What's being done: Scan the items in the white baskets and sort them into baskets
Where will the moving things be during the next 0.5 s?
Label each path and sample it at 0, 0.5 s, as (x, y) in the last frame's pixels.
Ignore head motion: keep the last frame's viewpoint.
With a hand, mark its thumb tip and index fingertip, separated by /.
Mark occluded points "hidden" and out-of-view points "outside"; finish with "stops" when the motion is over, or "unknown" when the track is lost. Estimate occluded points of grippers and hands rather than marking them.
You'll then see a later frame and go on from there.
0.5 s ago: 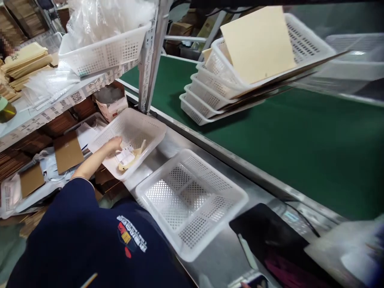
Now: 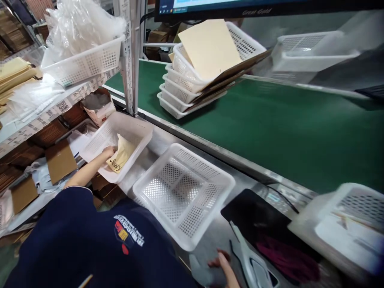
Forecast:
left hand: (117, 154)/(114, 154) (132, 145)/(132, 144)

